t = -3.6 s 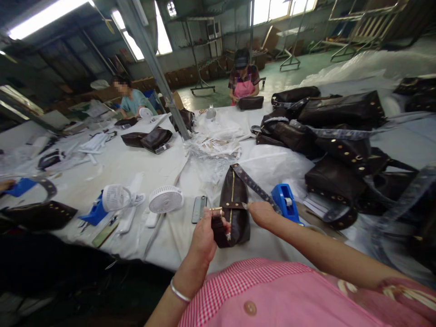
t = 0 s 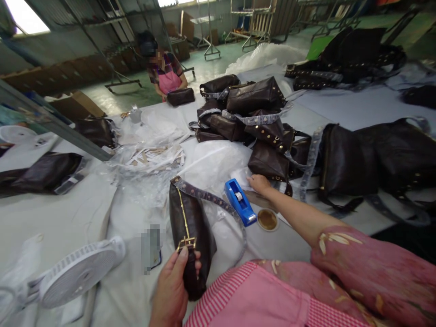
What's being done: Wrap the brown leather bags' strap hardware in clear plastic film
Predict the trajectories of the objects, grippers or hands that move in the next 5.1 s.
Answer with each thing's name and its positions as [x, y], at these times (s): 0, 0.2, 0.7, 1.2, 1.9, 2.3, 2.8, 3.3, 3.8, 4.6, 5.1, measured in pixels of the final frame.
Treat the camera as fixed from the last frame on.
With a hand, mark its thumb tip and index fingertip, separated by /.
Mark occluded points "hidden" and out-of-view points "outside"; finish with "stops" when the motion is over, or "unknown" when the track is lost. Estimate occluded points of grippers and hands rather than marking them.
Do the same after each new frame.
brown leather bag with studded strap: [191, 232] [190, 233] [191, 236] [185, 238] [188, 234] [190, 235] [192, 233] [190, 233] [189, 232] [189, 240] [181, 250]
small clear plastic sleeve: hidden hidden hidden hidden hidden hidden hidden [241, 177] [244, 178] [242, 172] [179, 230]
left hand: [189, 249]/[191, 250] [184, 252]/[186, 252] [185, 255]/[188, 254] [170, 266]/[174, 261] [177, 257]/[180, 253] [179, 254]/[180, 250] [179, 249]/[179, 248] unknown
right hand: [248, 181]/[252, 185] [256, 201]/[258, 204] [269, 225]/[266, 222] [226, 236]/[226, 237] [230, 231]/[229, 233] [252, 188]/[249, 189] [252, 190]/[253, 193] [246, 181]/[248, 184] [249, 181]/[252, 184] [247, 170]/[244, 174] [203, 240]/[195, 239]

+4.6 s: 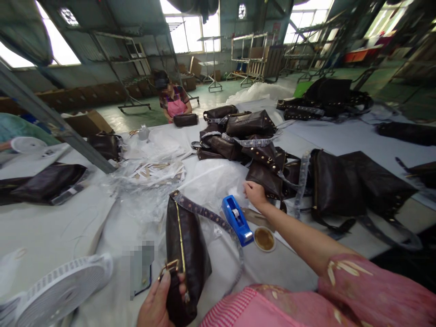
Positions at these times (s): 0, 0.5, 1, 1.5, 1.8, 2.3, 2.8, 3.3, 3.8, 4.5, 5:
brown leather bag with studded strap: [187, 251] [179, 259] [175, 248] [174, 252] [169, 254] [169, 254] [169, 256] [167, 255] [164, 256] [166, 252] [164, 257]
small clear plastic sleeve: [238, 188] [177, 241] [175, 270] [179, 245] [177, 235] [174, 238] [173, 244] [174, 246] [171, 246] [170, 246] [166, 247]
left hand: [171, 273]/[174, 269] [161, 283]/[167, 274] [168, 278]/[176, 276] [172, 278]/[179, 270] [175, 280]/[181, 276] [166, 275]/[173, 275] [176, 276]/[184, 280] [166, 279]/[173, 276] [175, 281]/[182, 285] [167, 283]/[176, 285] [171, 282]/[180, 287]
right hand: [242, 186]/[240, 190] [200, 251]/[192, 251] [200, 280]/[188, 271] [189, 250]/[197, 255] [183, 244]/[188, 248] [179, 252]/[183, 256] [178, 253]/[180, 263] [184, 251]/[178, 265] [179, 258]/[176, 271] [175, 257]/[175, 267] [174, 262]/[170, 272]

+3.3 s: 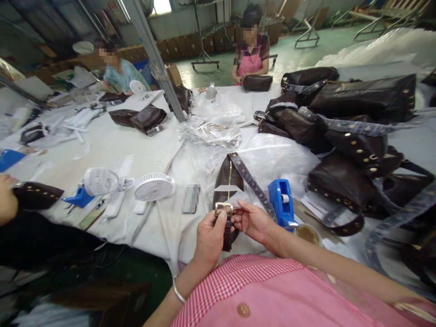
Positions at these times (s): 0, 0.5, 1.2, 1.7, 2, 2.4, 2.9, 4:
small clear plastic sleeve: [231, 193] [230, 192] [231, 191] [229, 191] [225, 190] [221, 190] [224, 186] [229, 188]
left hand: [227, 212]/[229, 213] [233, 217]/[235, 223] [225, 215]/[229, 220] [228, 216]/[232, 224] [228, 215]/[232, 223] stops
right hand: [237, 201]/[231, 208] [234, 204]/[230, 211] [234, 201]/[231, 208] [234, 204]/[227, 210] [231, 206]/[228, 209] [227, 210]/[227, 212] [230, 203]/[231, 210] [228, 199]/[229, 207]

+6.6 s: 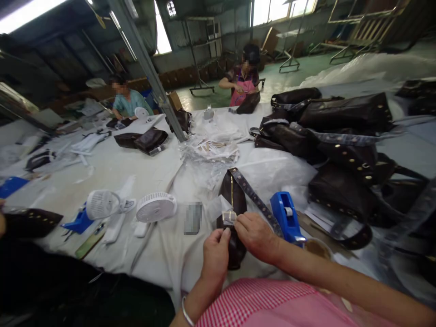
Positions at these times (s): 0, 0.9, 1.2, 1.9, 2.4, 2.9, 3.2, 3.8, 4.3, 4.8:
small clear plastic sleeve: [223, 212] [221, 212] [228, 212] [230, 209] [226, 219] [228, 221] [225, 213] [222, 217] [224, 223] [240, 246]
left hand: [229, 229]/[232, 235] [228, 233]/[229, 244] [229, 233]/[229, 241] [230, 233]/[233, 234] [234, 245]/[234, 257] [226, 240]/[229, 243] [221, 229]/[223, 230] [219, 243]/[225, 237] [230, 229]/[227, 233] [237, 243]/[240, 243]
right hand: [237, 228]/[237, 231] [232, 228]/[231, 235] [231, 236]/[229, 240] [239, 235]/[239, 234] [242, 244]/[245, 250] [244, 256]/[242, 242] [237, 247]/[236, 246] [230, 237]/[232, 239] [235, 244]/[234, 244] [236, 255]/[230, 252]

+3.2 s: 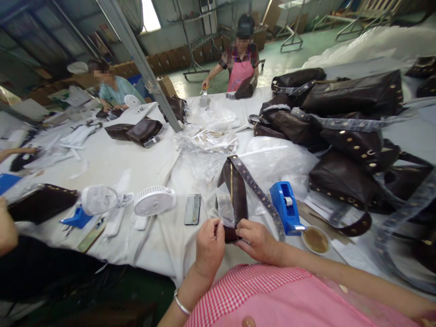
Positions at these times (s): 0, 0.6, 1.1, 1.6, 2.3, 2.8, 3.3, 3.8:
small clear plastic sleeve: [225, 207] [222, 211] [223, 216] [241, 240] [252, 249] [237, 209] [236, 215] [234, 215]
left hand: [221, 225]/[223, 225] [218, 239]/[225, 232] [230, 223]/[227, 227] [238, 237]/[240, 237] [243, 241]/[247, 242] [236, 243]/[236, 237] [235, 244]/[239, 244] [235, 248]/[239, 252]
right hand: [237, 241]/[237, 240] [230, 231]/[232, 233] [236, 238]/[234, 238] [237, 254]/[231, 250] [242, 245]/[234, 237] [232, 197]/[232, 201] [257, 195]/[256, 191] [251, 189]/[253, 188]

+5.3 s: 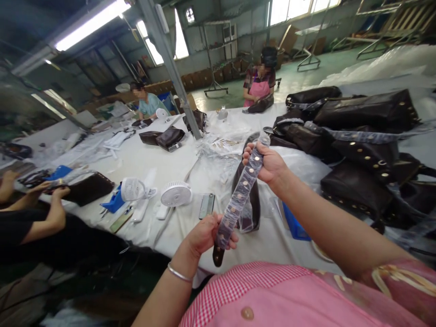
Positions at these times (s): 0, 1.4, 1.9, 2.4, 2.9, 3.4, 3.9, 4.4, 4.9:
brown leather bag with studded strap: [248, 193] [246, 204] [250, 197] [252, 192] [251, 189] [251, 186] [250, 179] [253, 181] [251, 191]
right hand: [255, 142]/[251, 146] [251, 154]/[243, 158] [252, 158]/[245, 159] [253, 160]/[252, 158] [247, 157]/[249, 157] [247, 158]/[245, 159] [245, 161]/[243, 164] [246, 165]/[245, 168] [249, 161]/[249, 163]

